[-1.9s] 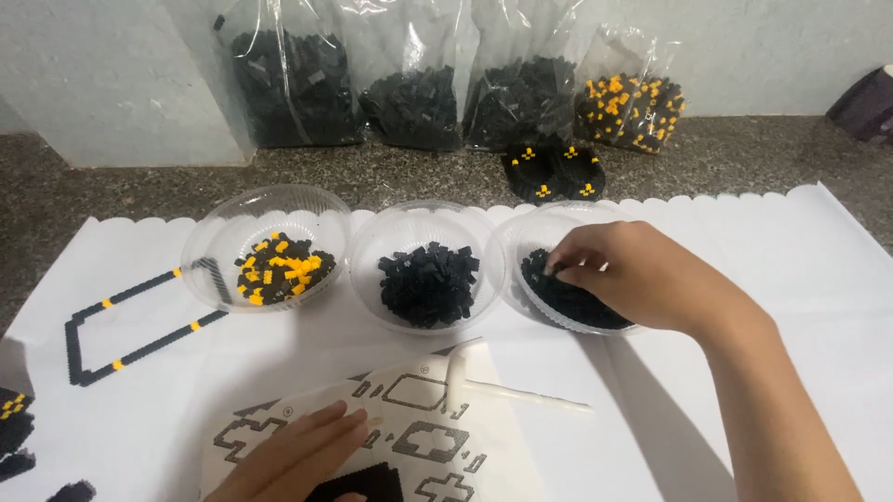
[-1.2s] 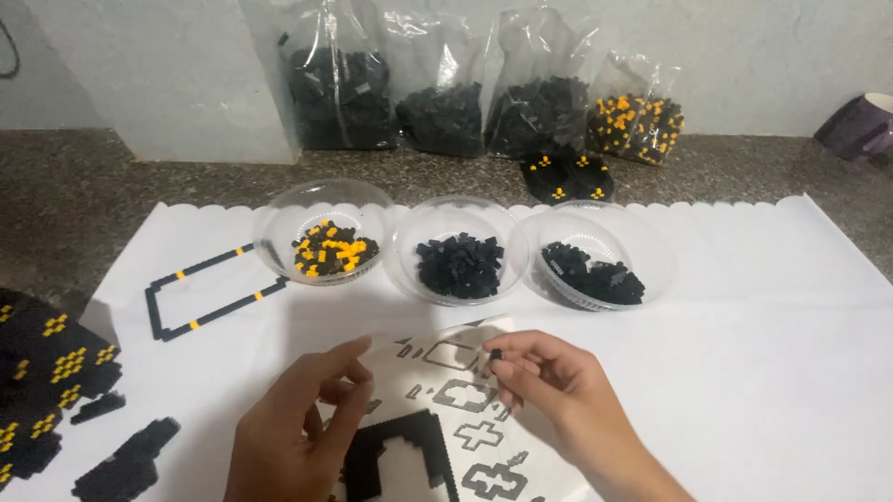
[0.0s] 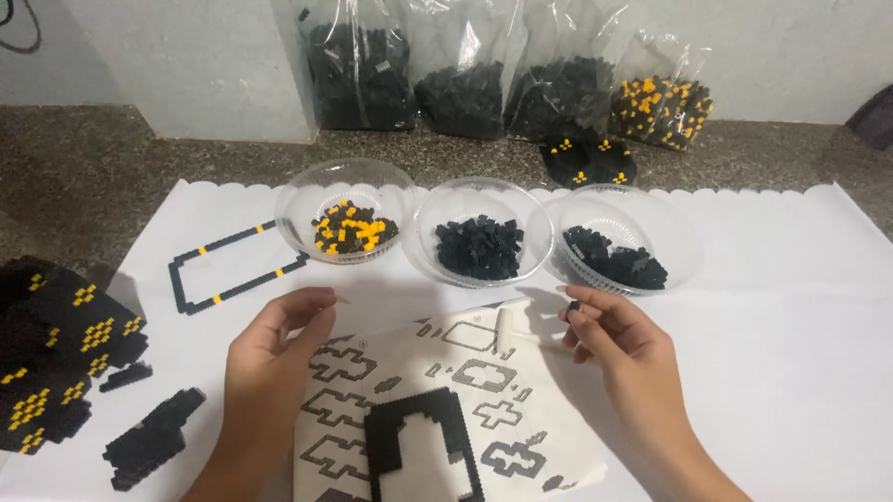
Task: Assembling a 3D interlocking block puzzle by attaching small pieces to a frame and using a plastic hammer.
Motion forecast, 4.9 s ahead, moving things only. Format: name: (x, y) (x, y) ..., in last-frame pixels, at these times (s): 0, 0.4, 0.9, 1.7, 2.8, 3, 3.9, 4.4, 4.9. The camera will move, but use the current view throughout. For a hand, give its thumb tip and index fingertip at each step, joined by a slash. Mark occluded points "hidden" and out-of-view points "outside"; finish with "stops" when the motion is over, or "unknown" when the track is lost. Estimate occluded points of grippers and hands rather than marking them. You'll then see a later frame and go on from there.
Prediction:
small black block piece: (573, 307) (569, 309) (557, 319) (519, 356) (449, 423) (423, 381) (431, 424) hidden hidden
thick black block frame: (423, 452) (423, 452) (425, 443) (414, 453) (397, 436) (397, 436) (464, 412) stops
left hand: (327, 314)/(335, 300) (414, 403)/(414, 378) (432, 457)/(423, 374) (400, 403)/(419, 394) (449, 435)/(451, 420) (418, 392)/(422, 375) (413, 432)/(426, 418) (421, 451)/(443, 423) (422, 454)/(438, 433)
right hand: (576, 316)/(566, 292) (569, 317)/(557, 301) (557, 327)/(546, 313) (526, 368)/(509, 347) (455, 446)/(459, 358) (453, 501)/(424, 393) (454, 468)/(442, 433) (458, 470)/(448, 424) (460, 472)/(447, 423)

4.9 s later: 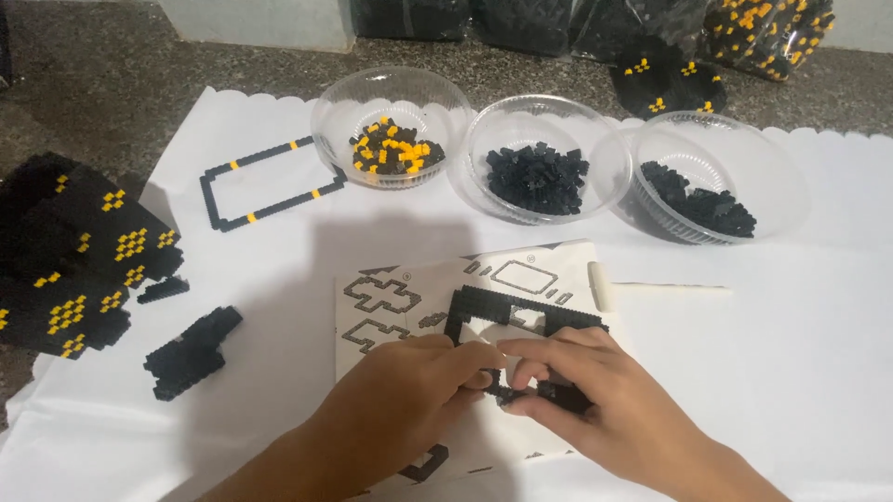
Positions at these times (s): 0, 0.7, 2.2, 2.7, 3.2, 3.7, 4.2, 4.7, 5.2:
thick black block frame: (523, 350) (524, 350) (515, 349) (481, 333) stops
white plastic hammer: (645, 287) (645, 287) (650, 302) (577, 333) (538, 366) (540, 350) (440, 378) (457, 375) (451, 392)
left hand: (470, 390)/(491, 371) (452, 387)/(499, 381) (445, 348)/(469, 315) (443, 361)/(445, 301) (445, 359)/(449, 298) (467, 364)/(480, 336) (327, 444)/(394, 374) (407, 460)/(424, 384) (368, 429)/(416, 375)
right hand: (512, 411)/(500, 361) (514, 406)/(497, 359) (663, 321)/(668, 306) (653, 305)/(648, 312) (576, 388)/(585, 345) (579, 363)/(586, 315) (536, 383)/(519, 355) stops

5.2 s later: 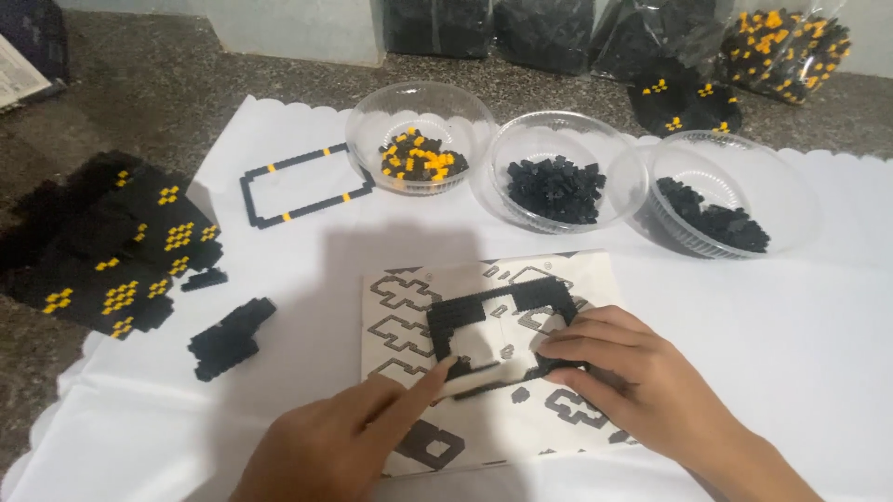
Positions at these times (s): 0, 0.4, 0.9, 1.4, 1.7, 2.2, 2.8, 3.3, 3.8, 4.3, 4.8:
thick black block frame: (505, 335) (505, 335) (505, 337) (505, 337) (506, 335) (505, 336) (508, 337) (511, 337) (511, 336) (512, 342) (547, 317)
white plastic hammer: (474, 379) (480, 377) (468, 381) (458, 387) (474, 383) (469, 384) (476, 374) (509, 348) (552, 360) (455, 252) (429, 249)
left hand: (394, 414)/(440, 366) (441, 478)/(439, 383) (393, 457)/(427, 389) (406, 462)/(413, 382) (382, 440)/(430, 379) (351, 441)/(421, 385) (392, 450)/(440, 372) (422, 410)/(466, 349) (462, 421)/(519, 353) (411, 276)/(435, 255) (389, 262)/(398, 231)
right hand: (553, 383)/(534, 350) (552, 384)/(536, 352) (551, 384)/(535, 348) (554, 381)/(537, 352) (553, 383)/(534, 349) (555, 383)/(536, 350) (555, 385)/(537, 350) (583, 374)/(568, 318) (583, 377)/(567, 309) (551, 400)/(552, 272) (573, 381)/(612, 258)

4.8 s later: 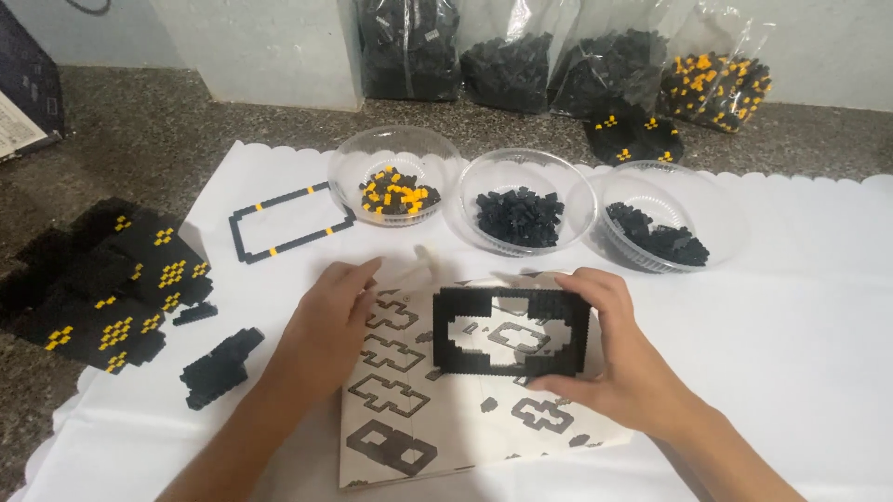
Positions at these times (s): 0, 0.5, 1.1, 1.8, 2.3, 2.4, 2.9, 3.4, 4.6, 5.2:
thick black block frame: (509, 332) (504, 323) (493, 346) (498, 361) (487, 405) (486, 406) (486, 407) (488, 411) (500, 400) (501, 402)
white plastic hammer: (405, 276) (426, 266) (433, 289) (437, 288) (470, 303) (475, 309) (490, 331) (490, 319) (523, 371) (515, 394)
left hand: (367, 289)/(375, 260) (392, 288)/(411, 263) (404, 301)/(417, 287) (405, 303)/(419, 291) (438, 325)/(460, 305) (445, 329)/(463, 312) (445, 345)/(473, 321) (450, 335)/(471, 311) (474, 373)/(505, 358) (476, 391)/(505, 383)
right hand: (535, 389)/(561, 277) (539, 367)/(565, 255) (536, 397)/(543, 279) (557, 391)/(546, 276) (555, 394)/(538, 277) (555, 393)/(538, 278) (552, 395)/(532, 283) (557, 391)/(534, 281) (564, 357)/(525, 309) (557, 360)/(527, 312)

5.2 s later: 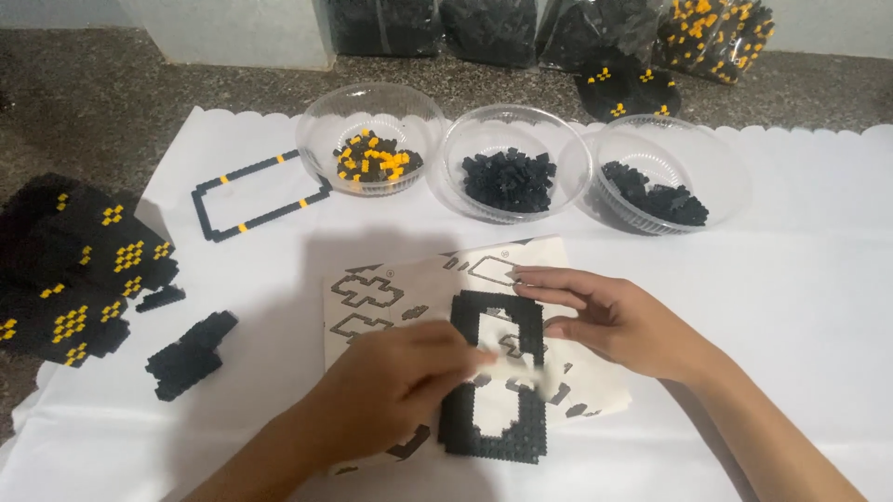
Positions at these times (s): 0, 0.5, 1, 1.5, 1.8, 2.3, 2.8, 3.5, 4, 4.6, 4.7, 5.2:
thick black block frame: (494, 376) (494, 375) (493, 377) (493, 376) (492, 377) (492, 377) (488, 374) (483, 312) (493, 304) (489, 307) (479, 302) (398, 228)
white plastic hammer: (509, 370) (503, 374) (495, 382) (453, 419) (448, 416) (416, 268) (414, 285) hidden hidden hidden hidden hidden
left hand: (467, 369)/(498, 359) (458, 368)/(480, 356) (454, 374)/(473, 361) (419, 397)/(433, 397) (415, 393)/(429, 397) (382, 287)/(394, 266) (419, 312)/(438, 279) (426, 314)/(421, 243) (436, 314)/(443, 255) (430, 306)/(446, 267) (425, 306)/(441, 264) (343, 246)/(355, 207)
right hand: (552, 331)/(520, 282) (551, 330)/(518, 281) (550, 332)/(517, 283) (551, 331)/(518, 283) (551, 332)/(518, 284) (544, 407)/(519, 265) (529, 476)/(524, 262) (541, 324)/(515, 312) (552, 316)/(530, 292) (552, 314)/(527, 286) (564, 297)/(538, 277) (595, 260)/(573, 263)

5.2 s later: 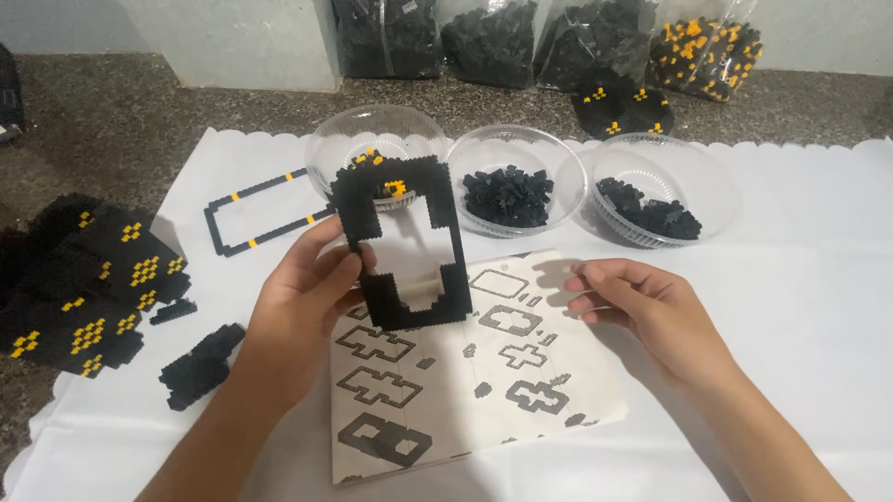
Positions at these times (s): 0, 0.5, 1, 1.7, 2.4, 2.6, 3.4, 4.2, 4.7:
thick black block frame: (402, 244) (404, 252) (367, 238) (307, 273) (264, 257) (274, 270) (476, 344) (514, 336) (505, 332)
white plastic hammer: hidden hidden (407, 291) (407, 291) (407, 291) (407, 291) (407, 291) (374, 290) (321, 324)
left hand: (349, 261)/(361, 224) (352, 261)/(366, 222) (314, 242)/(336, 218) (260, 246)/(288, 230) (202, 237)/(237, 214) (233, 245)/(259, 218) (432, 327)/(438, 295) (333, 298)/(352, 272) (290, 266)/(280, 225)
right hand: (591, 274)/(570, 276) (590, 276)/(567, 277) (575, 289)/(554, 289) (565, 293)/(540, 294) (563, 298)/(539, 301) (561, 299)/(543, 310) (542, 323)/(535, 324) (577, 304)/(562, 307) (568, 299)/(563, 298)

